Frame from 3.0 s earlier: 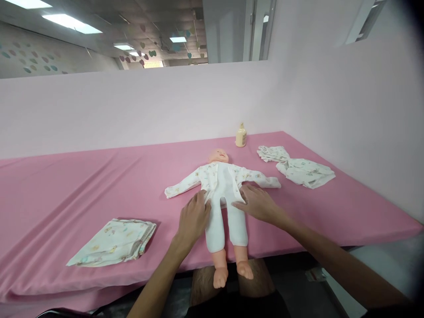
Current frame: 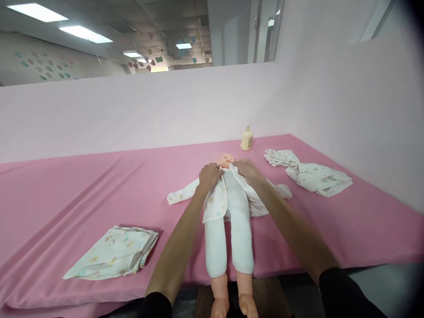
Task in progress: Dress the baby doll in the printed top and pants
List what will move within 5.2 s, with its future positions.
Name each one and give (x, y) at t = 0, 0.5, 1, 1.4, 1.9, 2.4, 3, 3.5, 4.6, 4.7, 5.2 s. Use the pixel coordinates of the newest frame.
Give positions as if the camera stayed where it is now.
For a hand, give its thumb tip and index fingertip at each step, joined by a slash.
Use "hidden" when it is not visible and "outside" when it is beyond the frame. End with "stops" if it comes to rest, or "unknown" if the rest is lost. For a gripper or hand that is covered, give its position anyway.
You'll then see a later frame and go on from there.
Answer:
left hand: (221, 172)/(220, 175) (214, 165)/(214, 170) (200, 170)/(202, 173) (214, 168)/(215, 168) (219, 171)/(221, 173) stops

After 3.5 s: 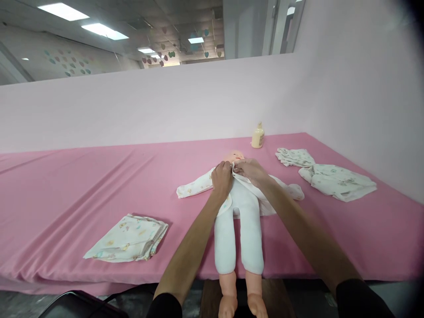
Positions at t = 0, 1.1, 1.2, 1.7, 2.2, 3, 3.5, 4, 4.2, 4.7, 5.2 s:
right hand: (234, 168)/(238, 169) (235, 169)/(230, 167) (235, 170)/(230, 168) (235, 169)/(238, 170) (234, 167)/(238, 167) (236, 175)/(238, 173) (242, 172)/(246, 169) (238, 168)/(243, 166) (237, 168)/(240, 166) (236, 167)/(240, 166) (234, 167)/(237, 168)

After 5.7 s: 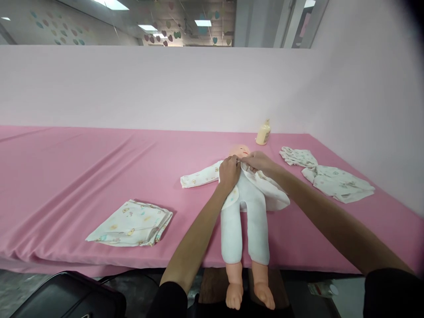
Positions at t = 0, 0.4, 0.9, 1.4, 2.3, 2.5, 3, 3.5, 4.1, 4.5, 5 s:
left hand: (236, 163)/(238, 163) (237, 164)/(238, 167) (238, 163)/(239, 165) (241, 163)/(242, 166) (240, 163)/(242, 166) (239, 162)/(240, 167) (238, 163)/(238, 169) (237, 159)/(238, 165) (237, 162)/(236, 166) (238, 164)/(237, 168) (234, 172)/(233, 173)
right hand: (239, 162)/(247, 164) (241, 166)/(245, 163) (259, 165)/(264, 164) (244, 163)/(251, 165) (243, 162)/(251, 168) (243, 162)/(244, 171) (242, 164)/(236, 161) (239, 169)/(233, 163) (242, 173)/(238, 161) (239, 172)/(239, 163) (253, 178)/(253, 178)

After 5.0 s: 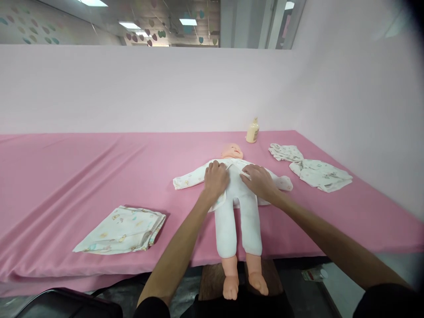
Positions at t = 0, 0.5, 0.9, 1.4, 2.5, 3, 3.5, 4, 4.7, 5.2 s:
left hand: (225, 171)/(225, 171) (218, 171)/(221, 171) (223, 168)/(226, 170) (226, 169)/(229, 171) (233, 169)/(233, 175) (234, 171)/(235, 174) (231, 174)/(234, 176) (231, 170)/(231, 178) (234, 171)/(235, 175) (233, 171)/(234, 174)
right hand: (243, 174)/(243, 175) (243, 175)/(247, 176) (242, 179)/(242, 178) (252, 173)/(249, 171) (247, 177)/(247, 177) (241, 172)/(240, 175) (238, 173)/(241, 181) (235, 169)/(231, 168) (237, 171)/(229, 169) (238, 175)/(231, 167)

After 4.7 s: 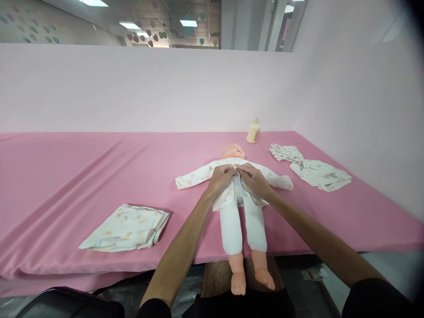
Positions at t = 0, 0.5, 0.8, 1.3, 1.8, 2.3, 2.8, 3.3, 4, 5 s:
left hand: (237, 170)/(238, 174) (235, 171)/(236, 173) (236, 170)/(236, 172) (227, 183)/(230, 176) (208, 181)/(213, 173) (205, 178)/(216, 169) (219, 180)/(224, 175) (216, 178)/(222, 174) (219, 181)/(224, 174) (216, 182)/(225, 174)
right hand: (240, 170)/(232, 169) (241, 174)/(234, 166) (241, 177)/(234, 165) (247, 195)/(240, 181) (258, 187)/(250, 183) (248, 185)/(245, 183) (249, 181)/(245, 182) (247, 181)/(243, 183) (250, 180)/(246, 184) (253, 182)/(250, 187)

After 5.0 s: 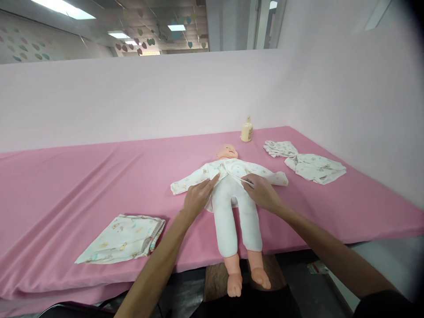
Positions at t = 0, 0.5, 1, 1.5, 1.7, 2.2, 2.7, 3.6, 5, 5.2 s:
left hand: (209, 185)/(218, 176) (212, 186)/(217, 178) (215, 187)/(218, 180) (215, 182)/(217, 177) (215, 182)/(217, 176) (219, 184)/(222, 181) (222, 185)/(224, 181) (221, 183)/(224, 182) (218, 186)/(217, 185) (215, 183)/(217, 188)
right hand: (245, 182)/(243, 187) (245, 183)/(245, 190) (241, 181)/(243, 190) (241, 182)/(243, 190) (241, 182)/(242, 190) (237, 183)/(242, 191) (227, 180)/(229, 189) (226, 185)/(220, 190) (244, 180)/(239, 180) (246, 181)/(240, 181)

